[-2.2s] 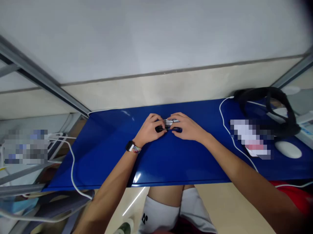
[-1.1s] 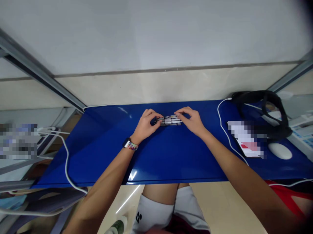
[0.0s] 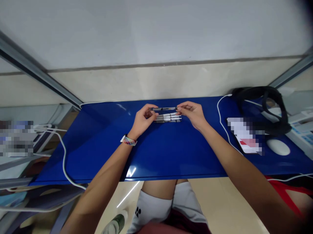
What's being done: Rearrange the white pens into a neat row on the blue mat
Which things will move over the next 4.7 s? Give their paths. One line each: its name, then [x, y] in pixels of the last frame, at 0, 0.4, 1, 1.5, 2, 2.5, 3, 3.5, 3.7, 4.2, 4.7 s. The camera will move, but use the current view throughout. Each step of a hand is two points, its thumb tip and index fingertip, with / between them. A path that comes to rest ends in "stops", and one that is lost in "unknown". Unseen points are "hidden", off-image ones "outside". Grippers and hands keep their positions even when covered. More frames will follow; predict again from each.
grey translucent pen: [165, 109] [165, 109] [165, 109] [169, 106] [173, 104] [173, 104] [174, 104] [173, 105] [166, 111] stops
left hand: [161, 114]/[158, 110] [160, 114]/[156, 108] [156, 111]/[154, 112] [152, 107]/[150, 105] [149, 108]/[148, 104] [150, 108]/[147, 104] [150, 108]/[148, 105] [151, 109]/[150, 105] [157, 113]/[156, 111] [157, 110]/[154, 111] [153, 109]/[153, 103]
right hand: [176, 108]/[178, 107] [177, 108]/[178, 107] [176, 110]/[177, 108] [182, 106]/[182, 104] [184, 105]/[185, 103] [184, 105]/[186, 102] [185, 104]/[186, 102] [184, 104]/[186, 102] [178, 110]/[179, 109] stops

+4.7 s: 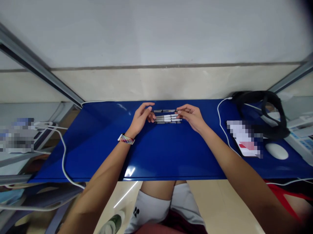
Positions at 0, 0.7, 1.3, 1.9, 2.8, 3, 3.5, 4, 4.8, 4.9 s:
left hand: [154, 110]/[154, 104] [157, 113]/[156, 111] [159, 117]/[156, 116] [157, 114]/[153, 110] [157, 112]/[152, 110] [158, 113]/[153, 110] [159, 113]/[155, 111] [161, 114]/[156, 112] [159, 112]/[156, 110] [158, 111]/[156, 109]
right hand: [177, 112]/[178, 110] [177, 112]/[177, 111] [178, 112]/[178, 111] [181, 105]/[174, 105] [181, 108]/[176, 106] [181, 106]/[177, 106] [183, 105]/[178, 105] [182, 107]/[179, 106] stops

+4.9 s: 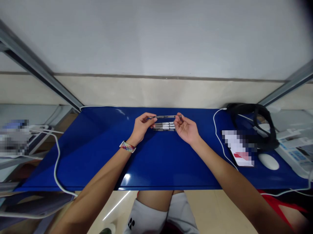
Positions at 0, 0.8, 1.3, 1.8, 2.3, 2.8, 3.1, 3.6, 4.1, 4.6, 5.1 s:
grey translucent pen: [166, 116] [165, 117] [163, 116] [163, 121] [167, 123] stops
grey translucent pen: [164, 130] [164, 130] [164, 130] [164, 130] [164, 130] [164, 130] [164, 130] [164, 130] [163, 134] [164, 123] [166, 122]
left hand: [158, 119]/[156, 117] [157, 119]/[155, 117] [154, 117]/[153, 115] [155, 119]/[158, 118] [155, 120]/[158, 121] [156, 122]/[158, 124] [156, 122]/[158, 125] [155, 120]/[157, 124] [154, 117]/[156, 123] [160, 123]/[161, 120] [157, 121]/[158, 119]
right hand: [181, 116]/[179, 114] [180, 116]/[179, 112] [178, 116]/[175, 114] [178, 120]/[173, 120] [181, 122]/[173, 121] [180, 123]/[172, 123] [180, 124]/[172, 123] [168, 137]/[168, 138] [169, 134]/[168, 135] [173, 120]/[173, 120] [177, 122]/[176, 120]

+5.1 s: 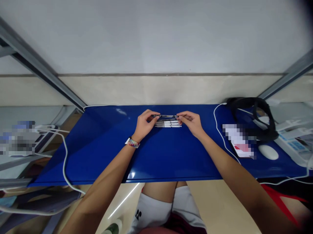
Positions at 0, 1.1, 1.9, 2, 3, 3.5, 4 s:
grey translucent pen: [169, 116] [170, 116] [169, 114] [169, 114] [171, 112] [172, 113] [175, 111]
left hand: [159, 117]/[160, 115] [161, 117]/[160, 121] [157, 114]/[158, 118] [160, 117]/[157, 114] [156, 115]/[152, 113] [152, 110]/[149, 115] [152, 111]/[150, 113]
right hand: [178, 117]/[177, 115] [178, 115]/[178, 115] [179, 115]/[180, 114] [179, 115]/[180, 114] [181, 115]/[182, 113] [183, 114]/[184, 112] [186, 112]/[187, 111]

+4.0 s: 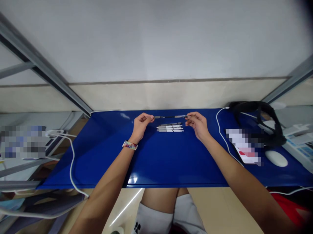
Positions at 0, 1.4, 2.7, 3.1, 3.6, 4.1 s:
grey translucent pen: [176, 116] [174, 117] [169, 119] stops
left hand: [154, 116]/[152, 118] [151, 113]/[150, 123] [159, 120]/[156, 119] stops
right hand: [187, 117]/[188, 116] [186, 117]/[187, 116] [180, 121]/[180, 120] stops

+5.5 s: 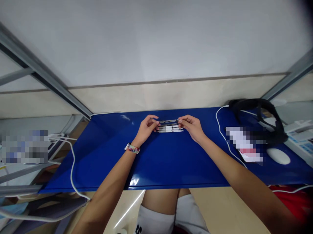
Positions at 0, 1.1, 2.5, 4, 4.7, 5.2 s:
right hand: [179, 120]/[179, 120] [184, 120]/[181, 117] stops

